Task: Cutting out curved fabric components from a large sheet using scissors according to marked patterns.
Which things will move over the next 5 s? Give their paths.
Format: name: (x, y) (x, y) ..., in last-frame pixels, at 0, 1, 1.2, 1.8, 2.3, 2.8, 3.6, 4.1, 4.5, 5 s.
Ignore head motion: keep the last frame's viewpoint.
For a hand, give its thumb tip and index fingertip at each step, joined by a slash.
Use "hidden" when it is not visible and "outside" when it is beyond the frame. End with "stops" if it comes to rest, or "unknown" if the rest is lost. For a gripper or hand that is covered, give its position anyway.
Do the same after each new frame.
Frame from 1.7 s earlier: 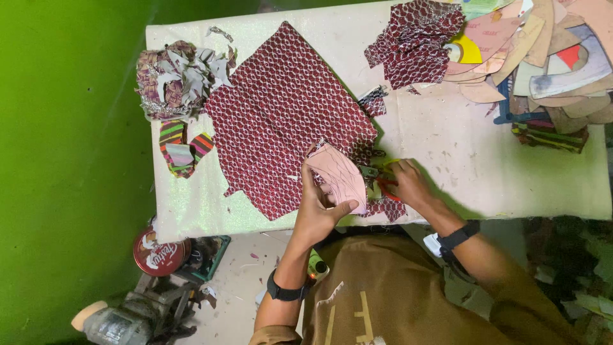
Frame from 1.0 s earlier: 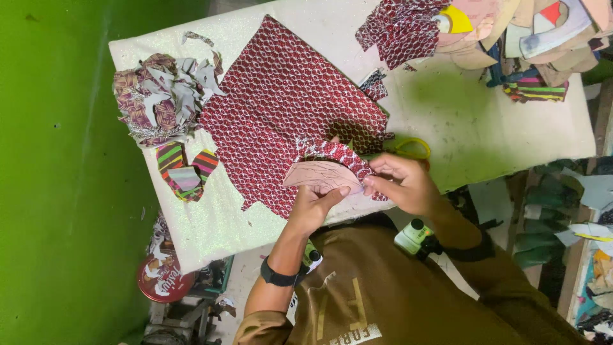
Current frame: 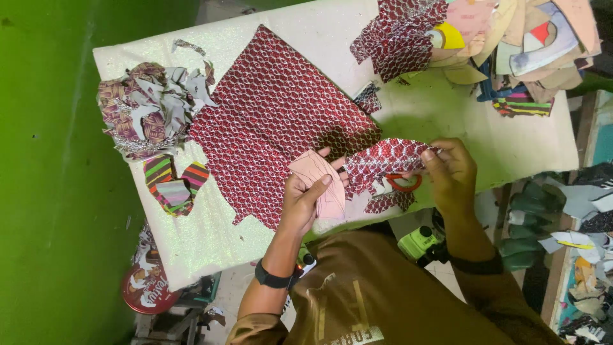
pink curved pattern template: (320, 182) (346, 159) (350, 155) (352, 151) (324, 179) (312, 188) (344, 174) (346, 179) (349, 175) (318, 189)
curved red patterned fabric piece: (386, 159) (397, 12) (404, 16) (404, 16) (404, 16) hidden hidden hidden hidden hidden
large red patterned fabric sheet: (276, 120) (276, 120) (276, 120) (276, 120) (276, 120) (276, 120) (276, 120) (285, 130) (285, 129) (290, 126)
left hand: (329, 177)/(328, 150) (346, 152)/(346, 142) (350, 149)/(351, 138) (339, 139)/(347, 130) (299, 189)/(301, 188) (286, 205)/(289, 209) (266, 215)/(258, 210) (268, 207)/(268, 208) (283, 199)/(282, 195) (277, 202)/(279, 195)
right hand: (427, 154)/(428, 146) outside outside (371, 170)/(367, 152) (348, 174)/(347, 175) (336, 173)/(340, 177) (366, 164)/(364, 164) (365, 173)/(365, 175) (369, 170)/(370, 173) (340, 174)/(335, 175)

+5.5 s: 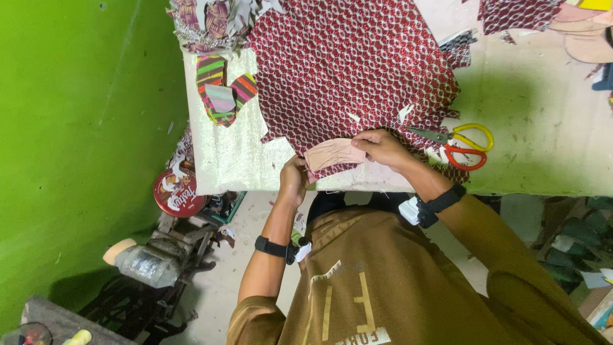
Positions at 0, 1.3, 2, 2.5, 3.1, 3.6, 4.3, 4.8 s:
pink curved pattern template: (334, 153) (332, 154) (330, 155) (329, 154) (329, 154) (331, 152) (325, 158) (313, 163)
large red patterned fabric sheet: (350, 69) (351, 72) (351, 69) (351, 70) (351, 72) (352, 69) (343, 75) (334, 79)
left hand: (304, 161)/(313, 153) (315, 160)/(317, 164) (310, 158)/(314, 159) (310, 159)/(313, 157) (307, 159)/(309, 165) (308, 157)/(312, 163) (328, 167)/(311, 156) (324, 161)/(327, 161)
right hand: (354, 143)/(351, 147) (348, 145)/(349, 143) (361, 160)/(358, 161) (357, 160)/(357, 161) (356, 156)/(355, 161) (357, 155)/(356, 160) (352, 162)/(351, 166) (341, 164)/(340, 167)

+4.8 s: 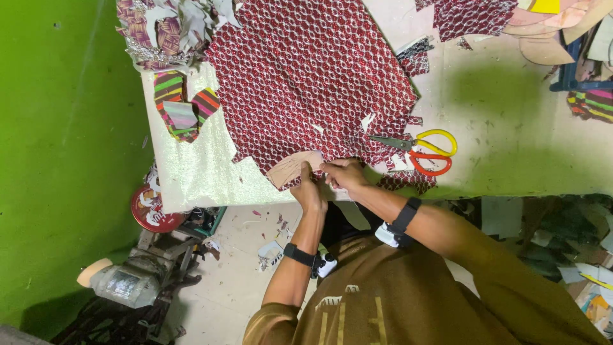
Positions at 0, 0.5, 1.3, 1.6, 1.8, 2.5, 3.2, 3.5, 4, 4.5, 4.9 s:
scissors with red and yellow handles: (414, 147) (414, 147) (454, 171) (484, 186) (439, 200) (342, 202) (329, 204) (327, 205) (326, 198) (326, 194) (331, 194)
large red patterned fabric sheet: (310, 81) (311, 88) (323, 89) (320, 85) (321, 84) (310, 86) stops
right hand: (323, 167)/(322, 170) (390, 175)/(389, 169) (440, 172)/(447, 158) (448, 193)/(454, 175) (417, 216)/(414, 195) (347, 204)/(340, 202) (335, 203)/(337, 214) (334, 207)/(334, 206) (333, 200)/(335, 196) (335, 194)/(338, 194) (354, 184)/(349, 196)

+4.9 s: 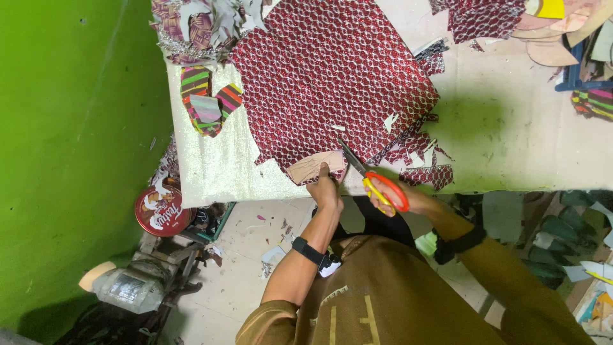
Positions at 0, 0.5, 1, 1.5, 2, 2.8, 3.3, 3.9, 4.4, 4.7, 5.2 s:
scissors with red and yellow handles: (369, 175) (388, 147) (386, 129) (384, 133) (378, 131) (369, 131) (364, 132) stops
pink curved pattern template: (315, 166) (329, 163) (328, 163) (331, 165) (329, 161) (331, 161) (335, 161) (338, 160) stops
large red patterned fabric sheet: (332, 84) (344, 71) (334, 64) stops
left hand: (324, 165)/(320, 165) (338, 161)/(337, 158) (336, 159)/(337, 158) (338, 163)/(333, 159) (337, 158)/(332, 155) (340, 158)/(337, 154) (342, 158)/(337, 153) (346, 157)/(343, 152) (345, 158)/(340, 153) (344, 158)/(339, 153) (349, 159)/(345, 154)
right hand: (374, 178)/(367, 190) (395, 141)/(398, 159) (395, 127)/(406, 134) (394, 132)/(406, 138) (387, 128)/(395, 140) (377, 126)/(391, 136) (376, 122)/(387, 135) (365, 125)/(380, 135) (364, 127)/(384, 127) (368, 126)/(375, 133) (368, 127)/(371, 136)

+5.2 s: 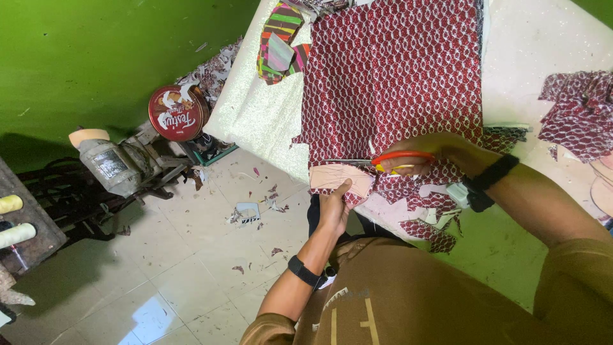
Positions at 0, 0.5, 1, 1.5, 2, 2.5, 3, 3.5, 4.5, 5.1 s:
scissors with red and yellow handles: (375, 162) (407, 162) (354, 159) (348, 162) (397, 166) (382, 172) (370, 166) (360, 163) (354, 166) (352, 165)
left hand: (349, 181)/(348, 173) (346, 180)/(344, 171) (343, 177)/(336, 167) (328, 174)/(326, 170) (322, 175)/(320, 168) (322, 177)/(320, 169) (324, 178)/(320, 169) (325, 180)/(324, 171) (330, 182)/(328, 174) (332, 183)/(333, 175)
right hand: (384, 165)/(380, 173) (404, 172)/(403, 171) (355, 177)/(363, 165) (351, 180)/(358, 166) (400, 173)/(393, 185) (401, 174)/(399, 189) (387, 166)/(381, 178) (374, 170)/(381, 176) (367, 169)/(362, 175) (367, 169)/(361, 177)

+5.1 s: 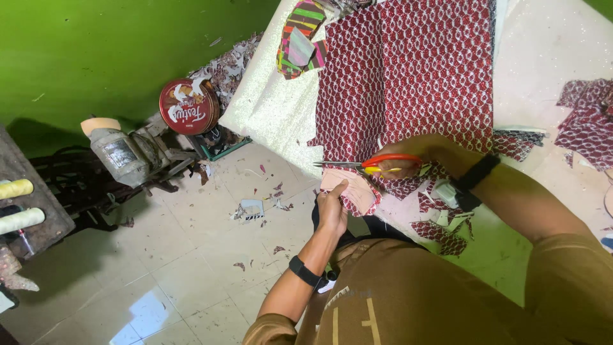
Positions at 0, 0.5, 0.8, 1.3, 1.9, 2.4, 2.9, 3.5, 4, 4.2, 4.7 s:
scissors with red and yellow handles: (366, 165) (369, 162) (408, 141) (475, 184) (510, 252) (530, 254) (541, 283) (561, 315) (580, 313) (590, 319) (584, 323)
pink curved pattern template: (349, 187) (358, 191) (361, 175) (418, 185) (463, 264) (477, 257) (534, 254) (600, 285) (606, 284) (596, 279) (594, 280)
curved red patterned fabric piece: (354, 206) (360, 209) (359, 194) (405, 202) (444, 261) (459, 256) (540, 245) (609, 276) (610, 277) (600, 272) (599, 273)
left hand: (345, 182)/(346, 174) (354, 186)/(353, 175) (355, 168)/(353, 156) (416, 180)/(419, 170) (471, 262)/(474, 258) (489, 254)/(487, 250) (544, 249)/(544, 241) (611, 278)/(605, 276) outside (612, 278)/(603, 271) (612, 277)/(599, 273)
right hand: (381, 169)/(374, 177) (383, 178)/(373, 178) (406, 176)/(403, 159) (443, 204)/(464, 190) (471, 261)/(503, 254) (491, 260)/(518, 255) (527, 304)/(545, 291) (562, 335)/(553, 320) (560, 334)/(576, 322) (568, 343)/(584, 316) (562, 342)/(577, 333)

